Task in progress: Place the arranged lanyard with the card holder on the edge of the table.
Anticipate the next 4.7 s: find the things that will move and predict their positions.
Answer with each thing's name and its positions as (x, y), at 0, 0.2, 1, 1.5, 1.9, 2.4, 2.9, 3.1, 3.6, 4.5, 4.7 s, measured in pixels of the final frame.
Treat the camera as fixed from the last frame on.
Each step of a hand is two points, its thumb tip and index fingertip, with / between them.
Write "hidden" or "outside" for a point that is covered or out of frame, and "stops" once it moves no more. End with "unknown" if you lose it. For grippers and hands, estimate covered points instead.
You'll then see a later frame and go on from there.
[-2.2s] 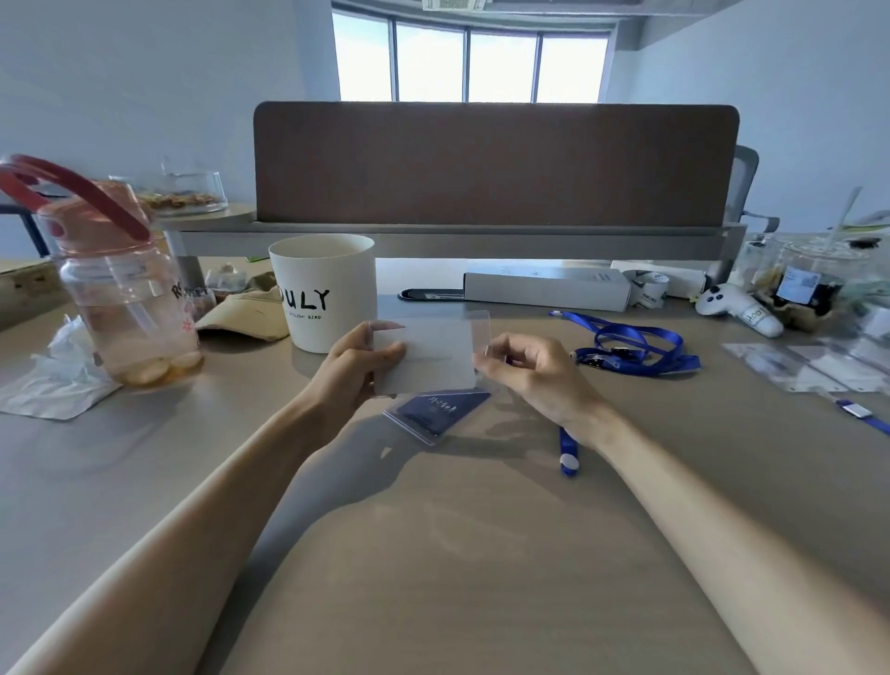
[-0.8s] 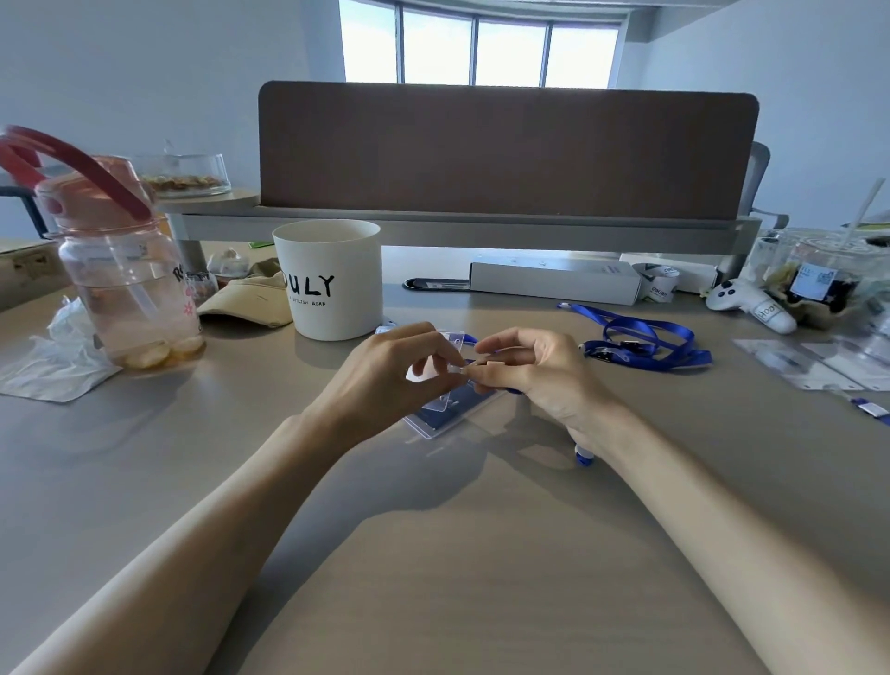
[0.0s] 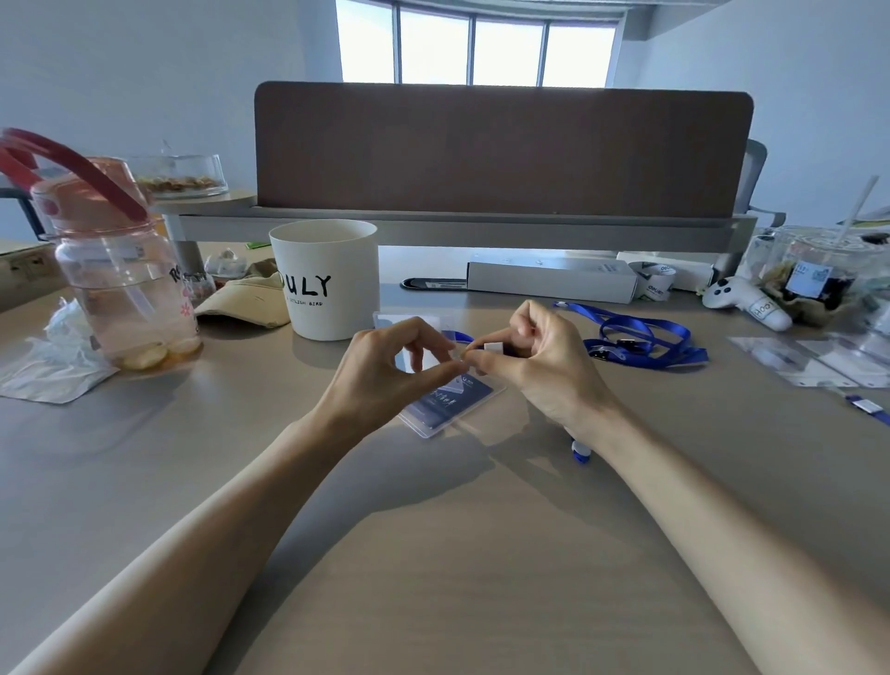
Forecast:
clear card holder with white card: (417, 348) (422, 343) (439, 350) (400, 381) (386, 398) stops
blue lanyard with white buckle: (580, 447) (581, 446) (578, 438) (580, 442) (578, 438) (475, 343) (466, 341) (458, 369) (446, 369) (342, 239) (319, 211)
left hand: (464, 367)/(453, 354) (462, 367)/(462, 361) (453, 357)/(468, 306) (449, 354)/(449, 326) (445, 385)/(447, 331) (490, 369)/(492, 373) (383, 334)/(394, 350) (382, 340)/(408, 336) (395, 341)/(434, 322) (285, 232)/(295, 235) (264, 198)/(281, 204)
right hand: (470, 357)/(522, 343) (474, 364)/(527, 346) (484, 368)/(525, 345) (477, 357)/(517, 340) (487, 329)/(499, 313) (488, 322)/(482, 289) (535, 308)/(516, 297) (521, 317)/(508, 308) (466, 370)/(466, 377) (404, 239)/(395, 233) (371, 198)/(360, 197)

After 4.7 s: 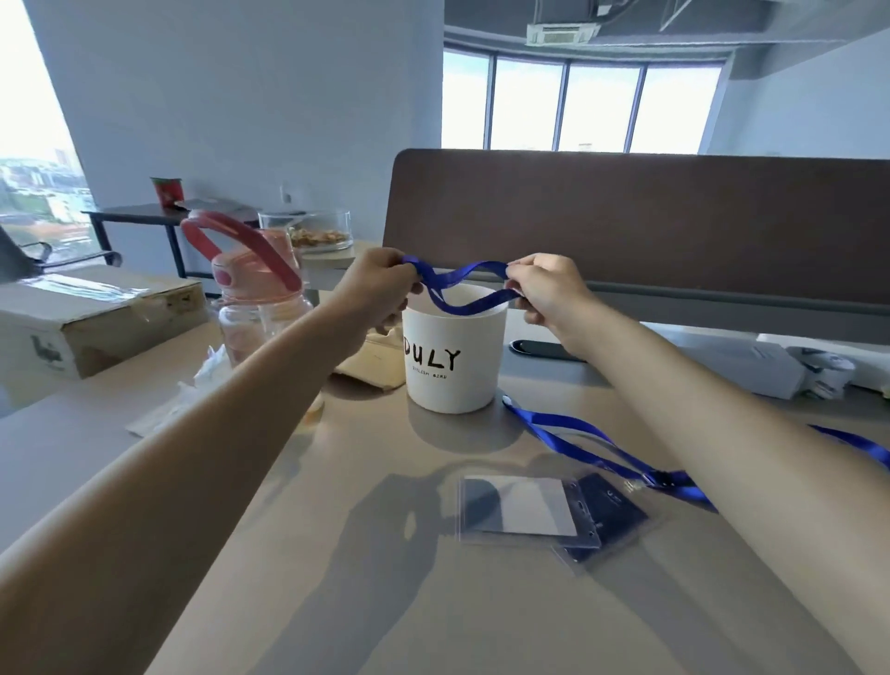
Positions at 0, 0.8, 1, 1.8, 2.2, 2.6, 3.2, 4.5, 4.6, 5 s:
clear card holder with white card: (526, 508) (526, 508) (526, 508) (526, 508) (526, 508) (481, 494) (629, 501) (659, 517) stops
blue lanyard with white buckle: (464, 290) (442, 314) hidden hidden hidden hidden hidden hidden hidden hidden
blue lanyard with white snap: (875, 498) (875, 498) (875, 498) (875, 498) (875, 498) (875, 498) (842, 486) outside outside outside
blue lanyard with white snap: (855, 443) (855, 443) (855, 443) (855, 443) (855, 443) (855, 443) (855, 443) outside outside hidden
left hand: (414, 276)/(428, 282) (427, 269)/(433, 267) (459, 275)/(479, 269) (684, 496)/(687, 476) (684, 504)/(680, 468) (605, 506)/(561, 436) (682, 525)/(611, 466) (820, 500)/(815, 470) (790, 487)/(789, 469) (781, 409)/(813, 411)
right hand: (515, 276)/(505, 276) (490, 279)/(469, 275) (540, 288)/(522, 277) (759, 527)/(727, 492) (750, 519)/(722, 482) (746, 512)/(711, 461) (798, 487)/(794, 469) outside outside (854, 517)/(827, 463)

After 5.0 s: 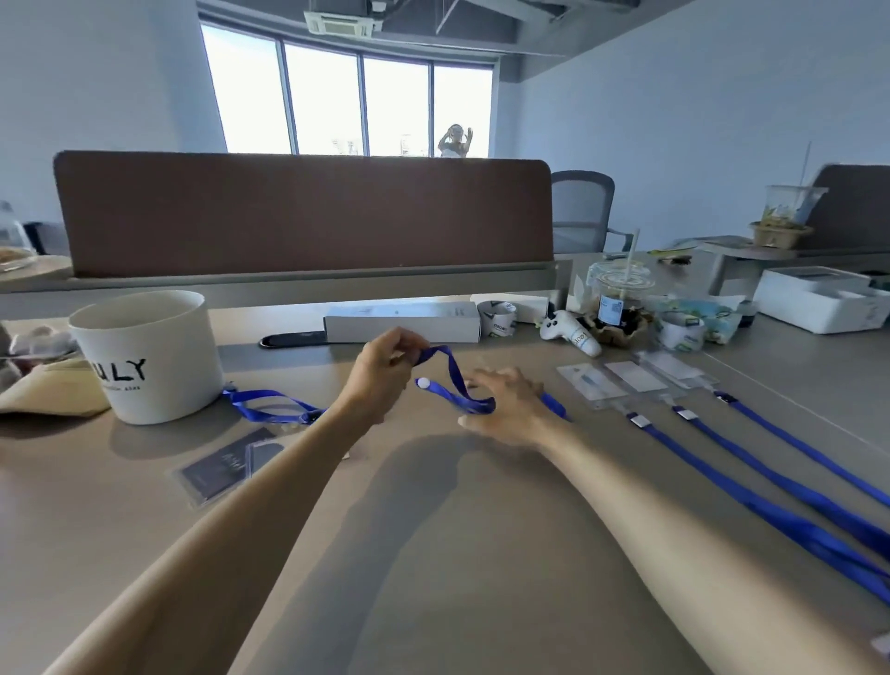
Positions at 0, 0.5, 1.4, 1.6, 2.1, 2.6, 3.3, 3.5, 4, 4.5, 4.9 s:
clear card holder with white card: (271, 452) (271, 452) (271, 452) (271, 452) (271, 452) (271, 452) (271, 452) (271, 452) (271, 452) (305, 446) (259, 438)
blue lanyard with white snap: (453, 370) (384, 348) (326, 508) (318, 504) (310, 495) (315, 494) (322, 498) (342, 495) (357, 497) (367, 491) (346, 484)
left hand: (406, 352)/(424, 349) (298, 350)/(308, 336) (288, 412)/(313, 404) (317, 379)/(340, 392) (354, 393)/(355, 407) (348, 376)/(362, 401) (306, 385)/(314, 368) (316, 380)/(333, 374) (320, 403)/(327, 401) (321, 461)/(297, 419) (260, 399)/(270, 376)
right hand: (460, 416)/(456, 383) (459, 354)/(450, 360) (340, 417)/(366, 426) (359, 461)/(376, 467) (375, 466)/(396, 464) (390, 470)/(410, 467) (362, 420)/(389, 431) (374, 403)/(390, 392) (370, 389)/(373, 404) (392, 430)/(385, 437) (369, 442)/(379, 454)

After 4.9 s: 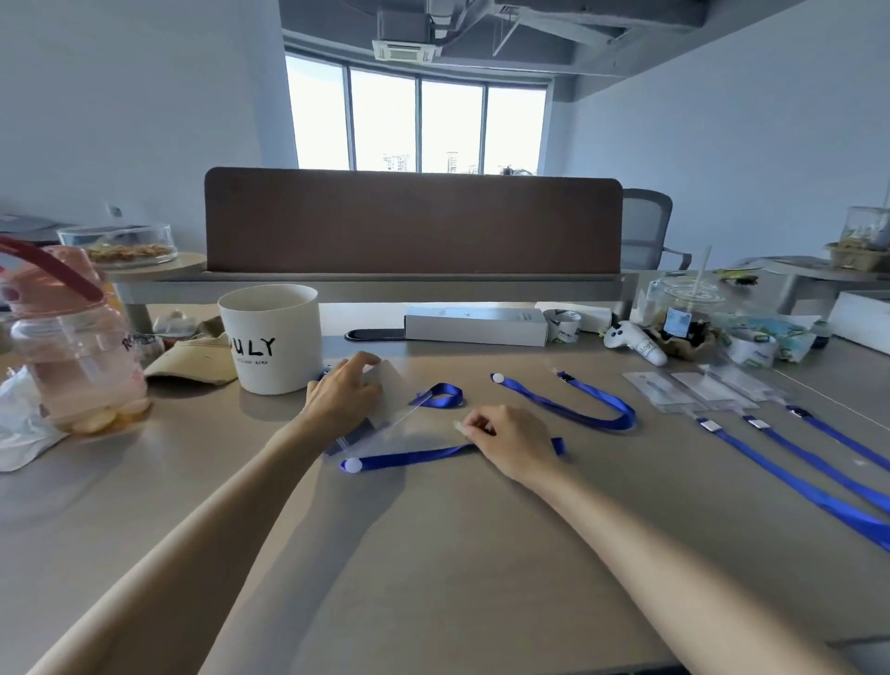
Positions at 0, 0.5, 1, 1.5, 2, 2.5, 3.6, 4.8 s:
clear card holder with white card: (375, 406) (339, 446) (338, 450) (339, 448) (342, 451) (339, 461) (352, 495) (364, 455)
blue lanyard with white snap: (445, 452) (419, 454) (407, 460) (408, 458) (413, 458) (418, 454) (425, 451) (429, 447)
left hand: (371, 377)/(376, 358) (354, 407)/(360, 411) (353, 407)/(359, 408) (357, 408)/(363, 406) (360, 409)/(358, 418) (360, 416)/(349, 428) (379, 432)/(389, 430) (381, 432)/(383, 411)
right hand: (459, 421)/(466, 433) (417, 398)/(419, 404) (405, 411)/(404, 418) (397, 426)/(395, 419) (390, 427)/(395, 413) (405, 427)/(398, 427) (387, 422)/(398, 410) (412, 398)/(415, 398)

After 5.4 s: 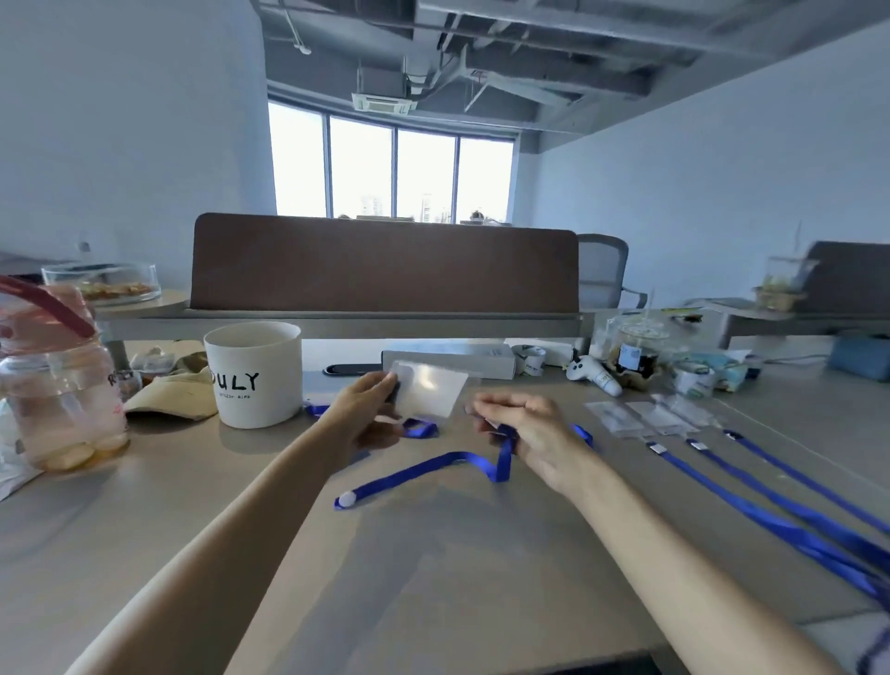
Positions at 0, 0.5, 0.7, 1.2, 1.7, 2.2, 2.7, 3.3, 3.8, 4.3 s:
clear card holder with white card: (426, 390) (555, 398) (563, 375) (618, 393) (602, 390) (615, 328) (566, 393) (569, 413) stops
blue lanyard with white snap: (442, 462) (539, 503) (532, 504) (571, 528) (581, 524) (626, 527) (745, 584) (734, 597) (758, 586) (724, 554)
blue lanyard with white snap: (583, 434) (583, 434) (583, 434) (570, 437) (460, 409) (470, 412) stops
left hand: (398, 375)/(404, 385) (528, 369)/(536, 401) (531, 370)/(555, 416) (586, 443)/(595, 426) (539, 403)/(533, 423) (624, 360)/(640, 360) (566, 410)/(561, 410) (605, 432)/(592, 422) (655, 449)/(645, 438) (707, 505)/(662, 462)
right hand: (475, 413)/(470, 405) (569, 369)/(568, 349) (587, 365)/(582, 350) (654, 395)/(653, 383) (638, 396)/(640, 384) (715, 394)/(705, 415) (721, 435)/(698, 446) (700, 473)/(686, 487) (777, 518)/(754, 530) outside

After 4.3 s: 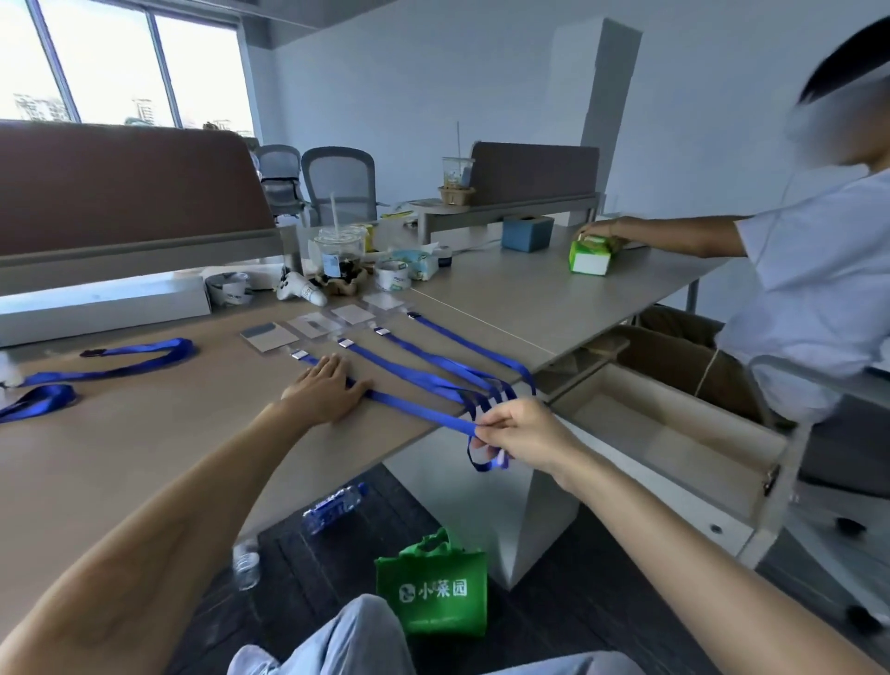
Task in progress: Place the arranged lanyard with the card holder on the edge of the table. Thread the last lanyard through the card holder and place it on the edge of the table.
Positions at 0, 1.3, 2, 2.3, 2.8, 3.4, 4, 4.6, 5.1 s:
blue lanyard with black buckle: (35, 402) (35, 402) (2, 416) outside outside outside outside outside outside
blue lanyard with white snap: (420, 411) (346, 361) stops
left hand: (368, 379)/(340, 355) outside outside outside outside outside outside outside outside
right hand: (483, 430)/(474, 429) (21, 451)/(29, 445) outside outside outside outside outside outside outside

